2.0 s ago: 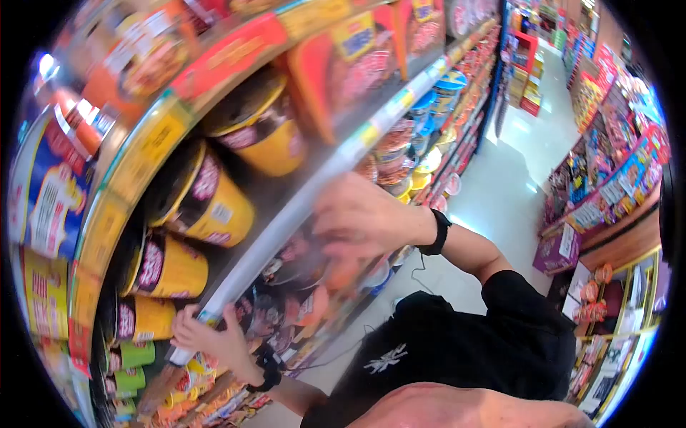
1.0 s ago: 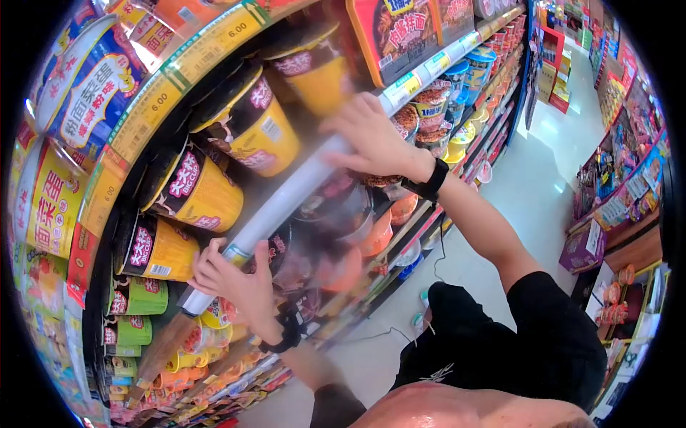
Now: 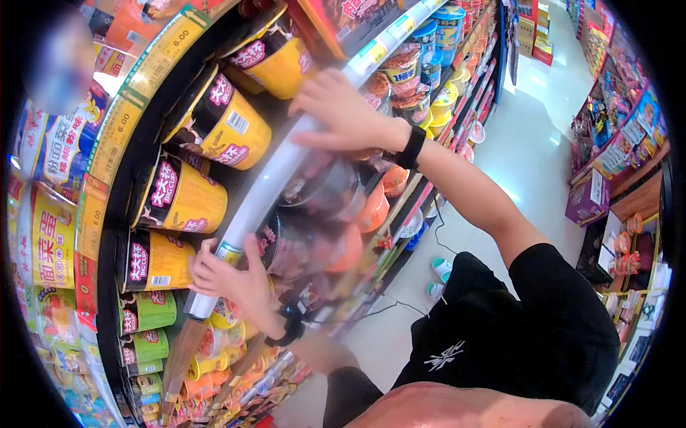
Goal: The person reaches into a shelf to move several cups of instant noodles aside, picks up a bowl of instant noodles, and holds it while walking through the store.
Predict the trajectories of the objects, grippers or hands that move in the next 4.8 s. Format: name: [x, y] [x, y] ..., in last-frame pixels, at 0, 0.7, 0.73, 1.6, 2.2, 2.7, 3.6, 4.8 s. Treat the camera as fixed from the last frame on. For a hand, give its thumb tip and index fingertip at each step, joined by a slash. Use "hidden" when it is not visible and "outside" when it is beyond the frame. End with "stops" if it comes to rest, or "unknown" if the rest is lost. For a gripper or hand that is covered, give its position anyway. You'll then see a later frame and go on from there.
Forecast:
right hand: [297, 141]/[301, 113] [297, 144]/[303, 117] [297, 143]/[303, 117] [301, 143]/[309, 117] [300, 142]/[306, 115] [294, 137]/[292, 112] [290, 137]/[286, 114] [290, 136]/[285, 112]

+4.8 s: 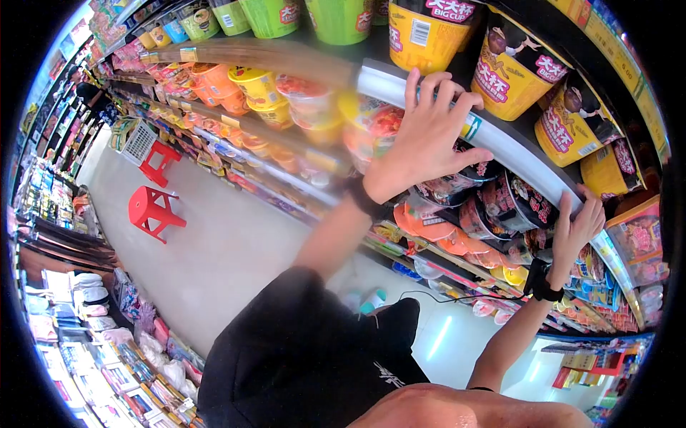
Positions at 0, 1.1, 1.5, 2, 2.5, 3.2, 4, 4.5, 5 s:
black instant noodle bowl with pink lettering: [454, 180] [454, 180] [454, 180] [454, 180] [454, 180] [459, 168] [422, 223] [421, 327] [426, 344]
left hand: [486, 156]/[476, 106] [488, 155]/[480, 105] [490, 155]/[484, 106] [437, 218]/[421, 167] [444, 211]/[418, 152] [473, 193]/[444, 148] [407, 276]/[371, 226] [393, 357]/[416, 291] [423, 329]/[441, 298]
right hand: [568, 193]/[582, 185] [567, 195]/[583, 186] [566, 196]/[582, 190] [566, 196]/[583, 191] [560, 194]/[583, 187] [556, 199]/[584, 190] [461, 322]/[482, 292] [456, 339]/[440, 319] [446, 354]/[438, 331]

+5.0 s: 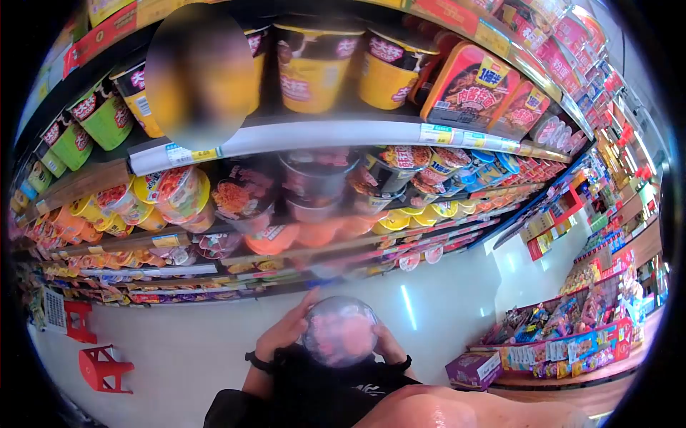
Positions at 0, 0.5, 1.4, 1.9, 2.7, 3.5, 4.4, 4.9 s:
black instant noodle bowl with pink lettering: [341, 332] [392, 330] [289, 292] [238, 245] [238, 200] [240, 185] [237, 179] [237, 179]
left hand: [306, 324]/[316, 288] [375, 327]/[369, 296] [253, 304]/[266, 287] [203, 281]/[219, 252] [205, 252]/[219, 222] [217, 260]/[229, 222] [306, 307]/[295, 296] [338, 313]/[326, 311]
right hand: [364, 327]/[350, 313] [415, 317]/[405, 300] [323, 326]/[324, 275] [281, 332]/[292, 275] [258, 288]/[264, 244] [259, 267]/[266, 228] [312, 310]/[309, 294] [332, 298]/[326, 288]

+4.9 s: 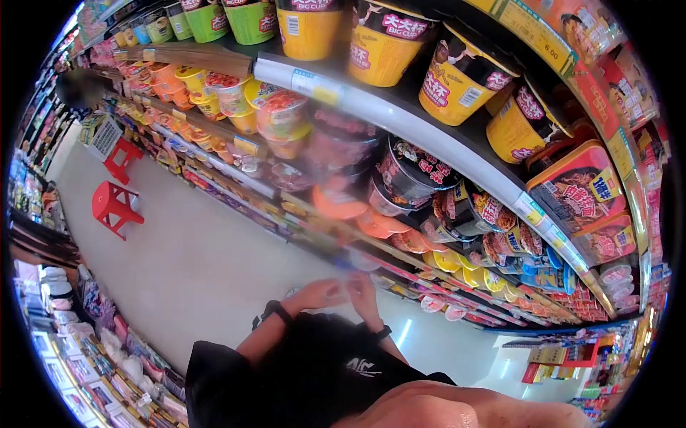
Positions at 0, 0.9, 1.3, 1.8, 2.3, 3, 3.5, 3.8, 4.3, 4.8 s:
left hand: [344, 301]/[337, 292] [330, 322]/[337, 310] [280, 285]/[290, 275] [245, 245]/[249, 238] [252, 193]/[244, 174] [241, 165]/[233, 154] [234, 157]/[229, 146] [236, 150]/[233, 138] [236, 150]/[240, 147] [234, 150]/[242, 156]
right hand: [349, 286]/[351, 274] [318, 267]/[317, 259] [275, 232]/[280, 224] [253, 207]/[257, 202] [284, 201]/[286, 194] [263, 186]/[273, 174] [249, 170]/[253, 166] [253, 163]/[263, 166] [251, 160]/[257, 166] [249, 159]/[256, 158]

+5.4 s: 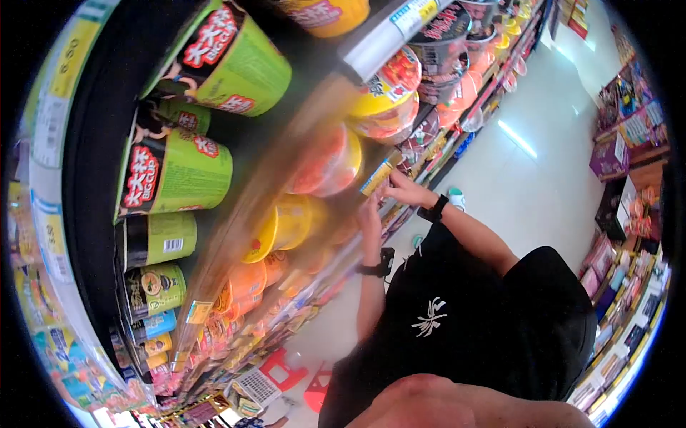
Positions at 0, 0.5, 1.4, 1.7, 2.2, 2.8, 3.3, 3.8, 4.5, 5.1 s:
dark noodle bowl with pink patterned lid: [421, 135] [421, 135] [421, 135] [421, 135] [425, 135] [418, 138] [418, 128] [415, 137] [407, 149] hidden
left hand: [373, 195]/[379, 189] [371, 198]/[369, 197] [370, 195]/[372, 191] [369, 202]/[358, 205] [423, 202]/[411, 191] [416, 182]/[400, 167] [413, 171]/[408, 161] [420, 168]/[410, 162] [430, 173]/[425, 173] [564, 138]/[559, 135]
right hand: [380, 191]/[374, 176] [377, 191]/[373, 179] [376, 188]/[370, 177] [389, 177]/[388, 165] [441, 119]/[429, 115] [432, 129]/[421, 130] [430, 131]/[421, 135] [432, 125]/[418, 127] [489, 148]/[472, 140] [557, 142]/[553, 140]

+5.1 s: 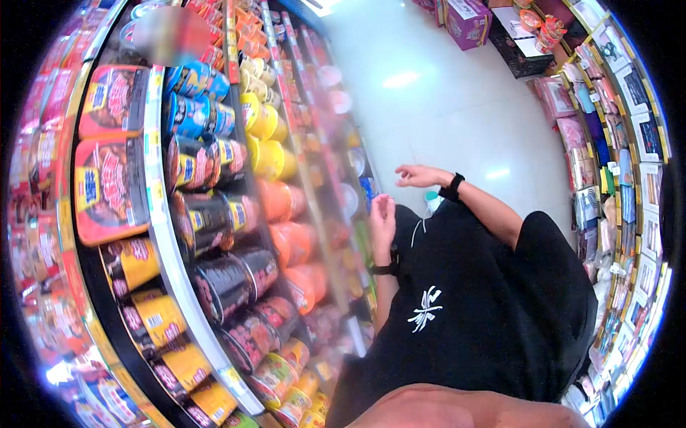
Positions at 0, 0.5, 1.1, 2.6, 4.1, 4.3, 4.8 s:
left hand: [391, 199]/[386, 196] [403, 158]/[399, 151] [354, 100]/[350, 98] [373, 146]/[373, 153] [420, 301]/[418, 304] [415, 310]/[413, 310] [391, 345]/[391, 345]
right hand: [397, 185]/[397, 171] [411, 140]/[413, 132] [381, 98]/[384, 94] [379, 111]/[375, 111] [402, 262]/[395, 257] [398, 271]/[391, 265] [384, 306]/[380, 301]

